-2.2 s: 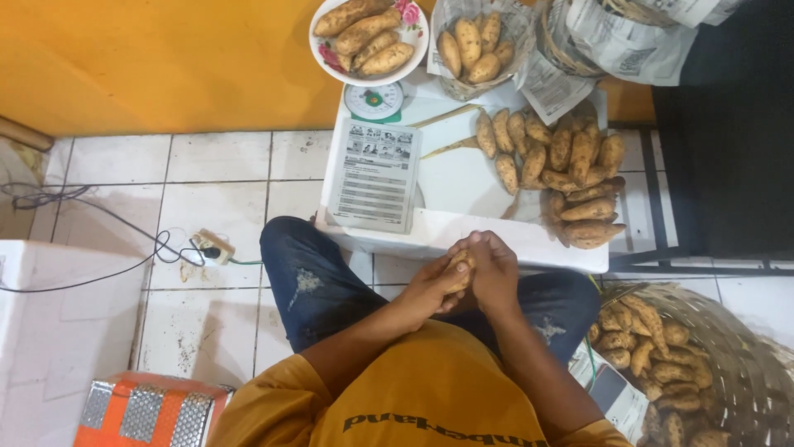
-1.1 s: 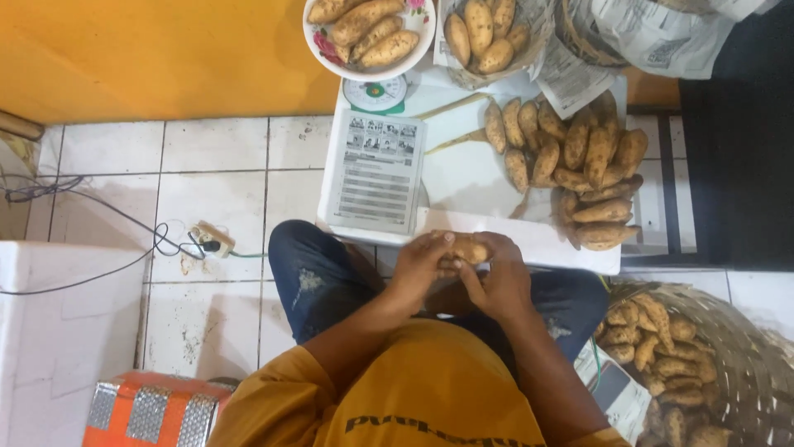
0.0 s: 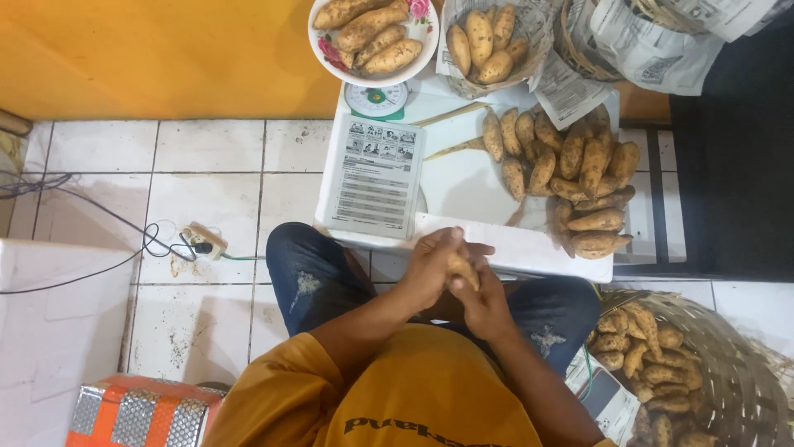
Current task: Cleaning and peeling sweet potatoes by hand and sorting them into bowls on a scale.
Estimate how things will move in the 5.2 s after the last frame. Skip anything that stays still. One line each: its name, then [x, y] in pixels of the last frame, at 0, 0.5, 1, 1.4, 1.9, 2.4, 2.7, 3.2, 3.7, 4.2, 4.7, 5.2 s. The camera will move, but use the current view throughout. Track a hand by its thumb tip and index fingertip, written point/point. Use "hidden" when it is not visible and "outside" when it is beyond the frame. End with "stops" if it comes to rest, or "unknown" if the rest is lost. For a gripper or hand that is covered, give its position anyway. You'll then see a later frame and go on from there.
small tan sweet potato: [462, 269] [452, 267] [458, 272] [467, 272] [449, 255] [466, 277] [467, 279] [470, 276] [477, 272] [482, 277] [486, 277] [465, 261]
left hand: [458, 229]/[464, 254] [435, 228]/[452, 261] [447, 235]/[467, 282] [461, 241]/[475, 276] [439, 230]/[453, 258] [466, 242]/[481, 263] [462, 244]/[479, 283] [482, 266]/[486, 271] [462, 252]/[474, 270] [467, 261]/[480, 278] [476, 263]/[477, 272] [448, 238]/[470, 256]
right hand: [454, 280]/[454, 276] [473, 269]/[475, 262] [457, 268]/[449, 241] [491, 231]/[472, 231] [458, 290]/[443, 273] [478, 241]/[469, 232] [478, 223]/[466, 242] [503, 219]/[487, 244] [535, 210]/[510, 233] [534, 212]/[512, 244] [535, 217]/[514, 245] [480, 236]/[483, 221]

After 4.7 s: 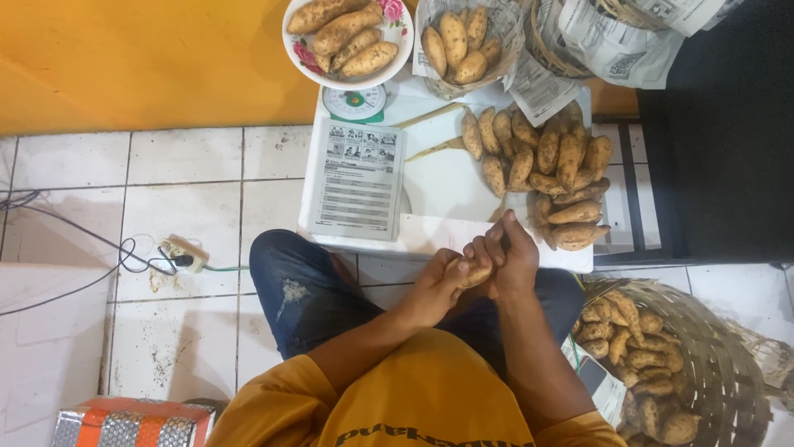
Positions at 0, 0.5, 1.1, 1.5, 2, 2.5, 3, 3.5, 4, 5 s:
small tan sweet potato: [473, 273] [452, 259] [456, 265] [450, 249] [435, 236] [449, 249] [465, 236] [460, 160] [418, 20] [393, 19]
left hand: [463, 260]/[464, 269] [434, 236]/[456, 254] [467, 252]/[465, 245] [452, 226]/[454, 229] [454, 240]/[447, 229] [441, 228]/[444, 219] [425, 216]/[418, 203] [427, 231]/[412, 195] stops
right hand: [518, 212]/[498, 241] [465, 233]/[467, 218] [474, 239]/[468, 208] [445, 253]/[450, 215] [467, 242]/[460, 217] [473, 241]/[449, 224] [461, 238]/[465, 228] [463, 157]/[458, 157] [402, 18]/[418, 15] [508, 54]/[503, 67]

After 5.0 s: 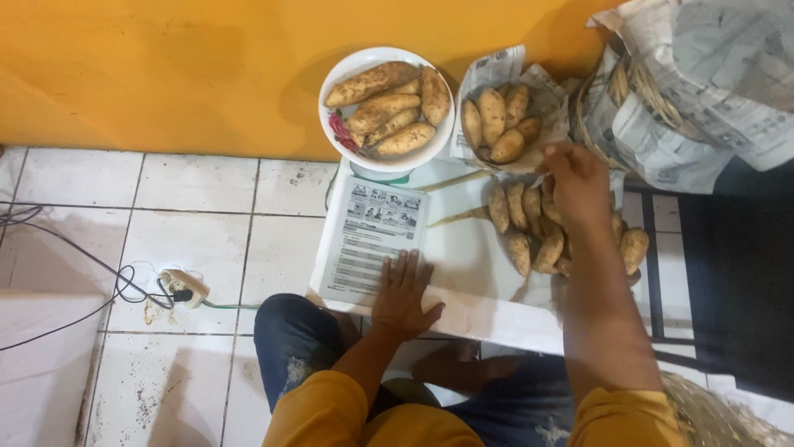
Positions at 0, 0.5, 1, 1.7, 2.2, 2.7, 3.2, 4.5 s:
small curved dirt-speckled sweet potato: [520, 253] hidden hidden [484, 381] [465, 343] [465, 345] [458, 348] [479, 345]
left hand: [441, 306]/[430, 264] [440, 306]/[429, 263] [439, 304]/[429, 262] [427, 307]/[432, 287] [460, 349]/[462, 330] [458, 356]/[461, 323] [431, 325]/[449, 311] [405, 314]/[434, 300]
right hand: [554, 148]/[545, 157] [506, 235]/[513, 207] [499, 265]/[499, 234] [484, 385]/[494, 348] [472, 354]/[486, 317] [491, 338]/[485, 318] [470, 355]/[474, 327] [502, 348]/[488, 322]

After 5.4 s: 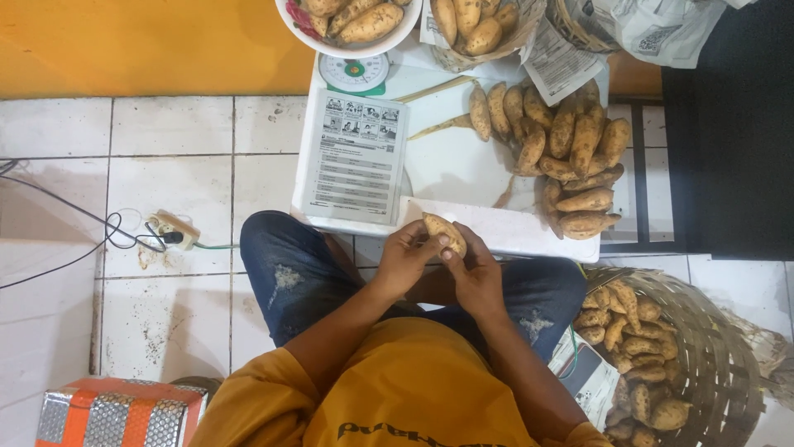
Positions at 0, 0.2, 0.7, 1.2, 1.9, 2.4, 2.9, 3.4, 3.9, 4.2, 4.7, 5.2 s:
left hand: [447, 240]/[445, 225] [432, 226]/[438, 229] [453, 242]/[443, 223] [426, 219]/[437, 221] [450, 236]/[440, 214] [435, 226]/[430, 211] [447, 239]/[447, 223] [441, 232]/[443, 223] [455, 246]/[442, 215] [442, 231]/[444, 221] [450, 236]/[438, 223] [435, 232]/[437, 231]
right hand: [443, 250]/[457, 225] [443, 252]/[457, 223] [437, 258]/[457, 224] [437, 257]/[457, 227] [456, 244]/[466, 222] [439, 250]/[458, 226] [469, 236]/[465, 225] [451, 249]/[463, 225] [467, 243]/[470, 226] [463, 240]/[463, 224] stops

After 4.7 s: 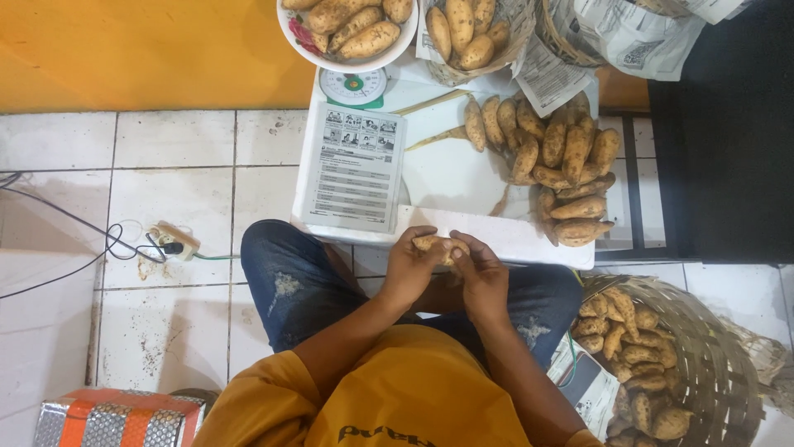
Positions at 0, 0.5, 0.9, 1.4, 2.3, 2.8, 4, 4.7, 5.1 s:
left hand: [448, 245]/[437, 232] [434, 241]/[436, 241] [461, 257]/[449, 242] [445, 243]/[442, 242] [433, 240]/[433, 231] [440, 243]/[435, 230] [429, 233]/[436, 236] [427, 227]/[432, 243] [420, 227]/[432, 237]
right hand: [456, 251]/[459, 237] [457, 250]/[455, 238] [473, 245]/[460, 243] [459, 253]/[463, 237] [440, 258]/[450, 237] [434, 263]/[450, 236] [431, 264]/[440, 238] [431, 262]/[441, 239] [441, 255]/[449, 235]

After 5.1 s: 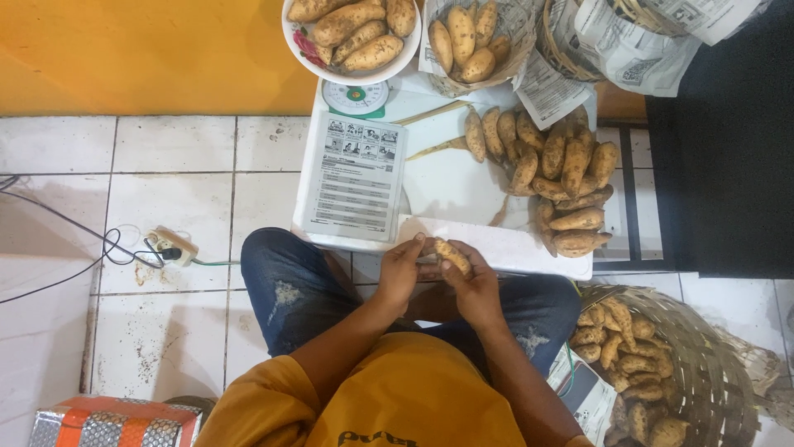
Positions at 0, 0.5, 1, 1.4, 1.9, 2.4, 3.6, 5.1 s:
small curved dirt-speckled sweet potato: [452, 256] [479, 250] [476, 249] [465, 257] [467, 251] [480, 252] [442, 263] [433, 260]
left hand: [422, 235]/[433, 245] [416, 259]/[417, 266] [406, 264]/[401, 268] [406, 266]/[403, 268] [408, 264]/[405, 266] [407, 267]/[404, 267] [441, 253]/[443, 247] [422, 238]/[428, 240]
right hand: [442, 263]/[450, 243] [467, 256]/[478, 235] [468, 254]/[475, 233] [480, 249]/[469, 236] [475, 256]/[473, 229] [463, 263]/[473, 237] [455, 268]/[449, 239] [424, 276]/[442, 247]

